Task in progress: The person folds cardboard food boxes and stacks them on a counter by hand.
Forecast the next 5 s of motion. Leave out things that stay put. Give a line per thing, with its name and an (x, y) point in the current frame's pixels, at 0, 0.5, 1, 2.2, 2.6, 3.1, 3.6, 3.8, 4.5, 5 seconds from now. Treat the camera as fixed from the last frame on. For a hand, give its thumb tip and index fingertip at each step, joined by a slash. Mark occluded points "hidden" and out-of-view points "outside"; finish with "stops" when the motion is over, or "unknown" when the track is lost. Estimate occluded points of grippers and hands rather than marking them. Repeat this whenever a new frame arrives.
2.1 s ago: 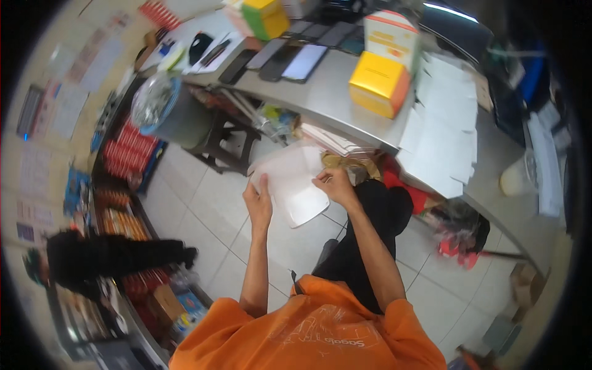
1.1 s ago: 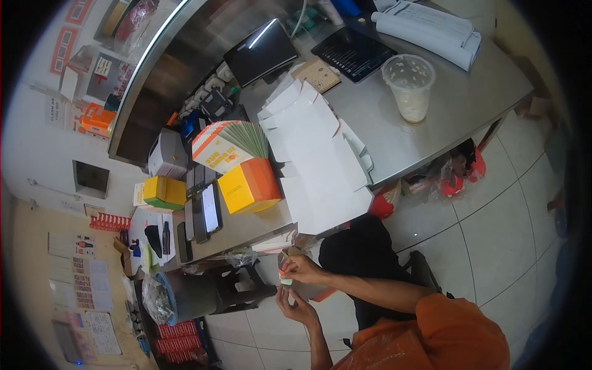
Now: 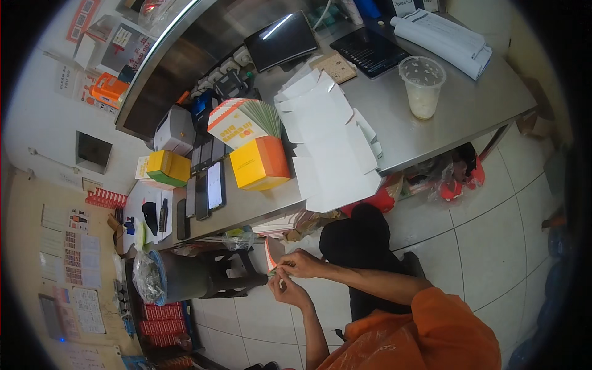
yellow, orange and white cardboard food box: (278, 263) (282, 259) (292, 269) (298, 284) (292, 277) (284, 274) (287, 279) (279, 277) (281, 267) (299, 283)
left hand: (282, 271)/(284, 270) (278, 272)/(281, 273) (273, 270)/(271, 272) (277, 273)/(276, 269) (280, 269)/(281, 263) (276, 272)/(277, 268) (278, 271)/(275, 272) (274, 272)/(270, 272) (283, 264)/(279, 259) (261, 282)/(259, 276)

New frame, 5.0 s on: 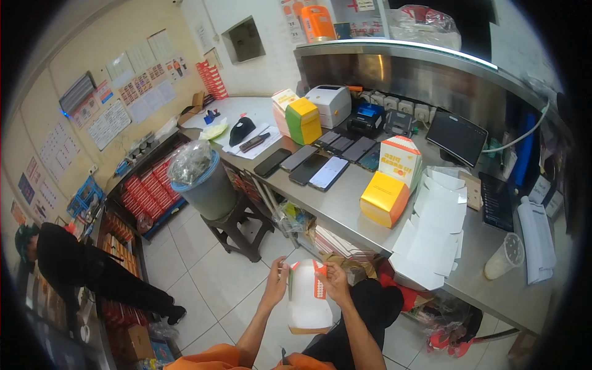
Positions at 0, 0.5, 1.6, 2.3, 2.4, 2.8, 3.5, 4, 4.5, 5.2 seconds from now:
yellow, orange and white cardboard food box: (308, 294) (309, 301) (369, 234) (397, 182) (393, 186) (391, 183) stops
yellow, orange and white cardboard food box: (433, 231) (433, 231) (433, 231) (433, 231) (433, 231) (433, 231) (434, 226) (426, 235) (513, 175) (301, 294)
left hand: (287, 266)/(289, 260) (291, 274)/(290, 271) (355, 223)/(363, 210) (397, 169)/(383, 156) (393, 173)/(379, 162) (385, 170)/(374, 160) (420, 274)/(427, 247) (417, 278)/(404, 227) (415, 289)/(418, 262) (300, 312)/(298, 289)
right hand: (315, 273)/(320, 267) (310, 277)/(320, 272) (387, 238)/(378, 230) (399, 186)/(424, 173) (397, 190)/(426, 174) (453, 234)/(485, 202) (424, 271)/(427, 266) (429, 232)/(451, 244) (458, 237)/(456, 248) (313, 279)/(308, 290)

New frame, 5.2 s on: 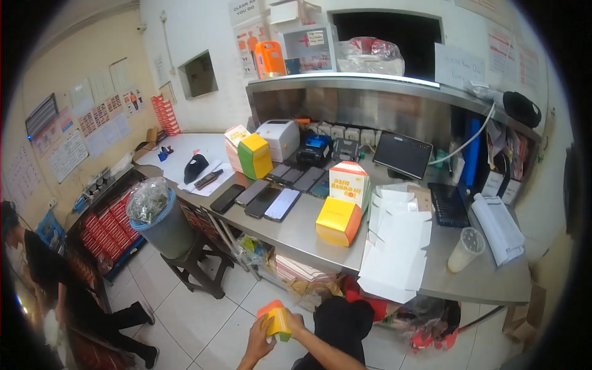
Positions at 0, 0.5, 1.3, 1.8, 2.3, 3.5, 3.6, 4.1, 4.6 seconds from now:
yellow, orange and white cardboard food box: (276, 321) (277, 324) (272, 336) (276, 311) (284, 326) (284, 321) (279, 315) (276, 316) (276, 305)
left hand: (278, 338)/(272, 316) (272, 324)/(274, 309) (265, 322)/(264, 320) (276, 314)/(270, 309) (262, 315)/(263, 313) (268, 311)/(269, 313) (271, 312)/(270, 312) (258, 309)/(256, 309) (281, 304)/(278, 304)
right hand: (284, 305)/(281, 317) (283, 299)/(275, 311) (270, 320)/(268, 319) (277, 305)/(277, 303) (277, 307)/(277, 304) (274, 316)/(271, 309) (274, 317)/(269, 307) (282, 309)/(281, 299) (290, 307)/(289, 301)

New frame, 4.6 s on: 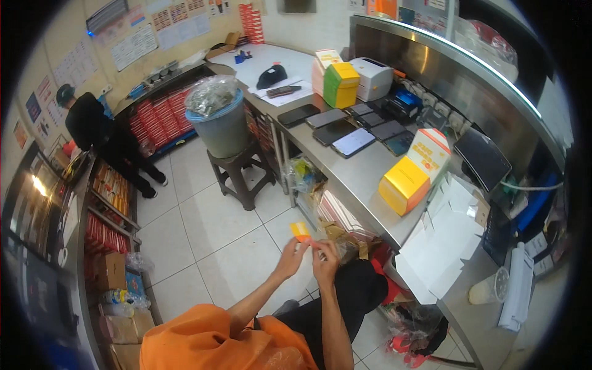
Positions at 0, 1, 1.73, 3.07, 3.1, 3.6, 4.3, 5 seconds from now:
yellow, orange and white cardboard food box: (302, 240) (297, 250) (303, 238) (314, 225) (317, 225) (300, 239) (309, 228) (307, 235)
left hand: (307, 241)/(303, 240) (315, 246)/(315, 242) (312, 238)/(313, 235) (319, 234)/(319, 228) (322, 235)/(322, 228) (322, 236)/(318, 222) (305, 240)/(306, 236) (311, 245)/(311, 240)
right hand: (314, 248)/(316, 242) (321, 244)/(322, 241) (320, 238)/(321, 235) (322, 238)/(326, 233) (324, 238)/(328, 233) (321, 239)/(323, 235) (312, 245)/(312, 240) (318, 245)/(322, 244)

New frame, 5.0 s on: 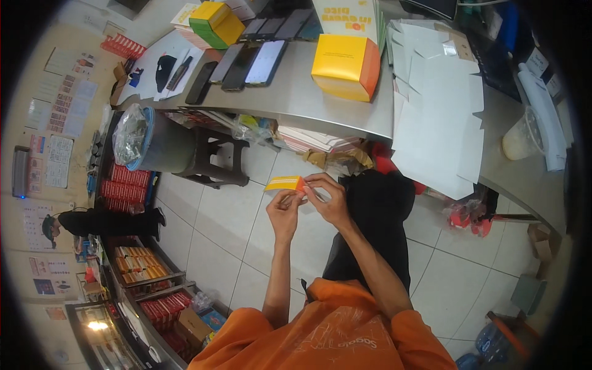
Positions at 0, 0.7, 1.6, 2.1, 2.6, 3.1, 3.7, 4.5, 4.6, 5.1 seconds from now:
yellow, orange and white cardboard food box: (289, 190) (277, 183) (278, 192) (292, 217) (309, 205) (307, 217) (308, 198) (312, 197) (316, 191) (295, 192)
left hand: (300, 194)/(298, 190) (286, 196)/(285, 191) (267, 219)/(263, 211) (279, 228)/(286, 217) (292, 236)/(298, 228) (295, 210)/(294, 207) (287, 222)/(286, 224) (278, 218)/(288, 222) (282, 215)/(290, 220) (285, 216)/(288, 221)
right hand: (306, 191)/(309, 188) (296, 200)/(294, 193) (298, 201)/(307, 182) (293, 206)/(302, 222) (303, 194)/(306, 204) (305, 203)/(306, 202) (289, 215)/(287, 205) (293, 215)/(286, 208) (293, 212)/(287, 204) (288, 216)/(288, 210)

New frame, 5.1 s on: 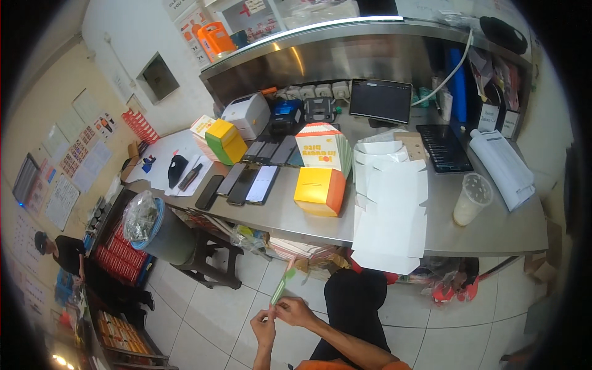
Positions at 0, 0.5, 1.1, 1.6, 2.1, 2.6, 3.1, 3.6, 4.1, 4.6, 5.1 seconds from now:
yellow, orange and white cardboard food box: (281, 290) (280, 293) (254, 294) (269, 297) (253, 311) (264, 309) (264, 307) (255, 289) (265, 292) (268, 296) (284, 303)
left hand: (273, 308)/(276, 313) (263, 309)/(262, 311) (241, 304)/(238, 303) (271, 294)/(271, 295) (270, 300)/(270, 300) (278, 302)/(279, 297) (274, 300)/(272, 292) (275, 291)/(265, 285) (286, 297)/(283, 291) (255, 301)/(239, 290) (268, 301)/(268, 294)
right hand: (275, 308)/(276, 303) (269, 315)/(263, 309) (284, 295)/(288, 282) (294, 288)/(292, 280) (286, 292)/(288, 289) (285, 293)/(285, 288) (285, 293)/(283, 287) (283, 292)/(283, 287) (286, 296)/(290, 289) (287, 301)/(296, 297) (294, 289)/(298, 298)

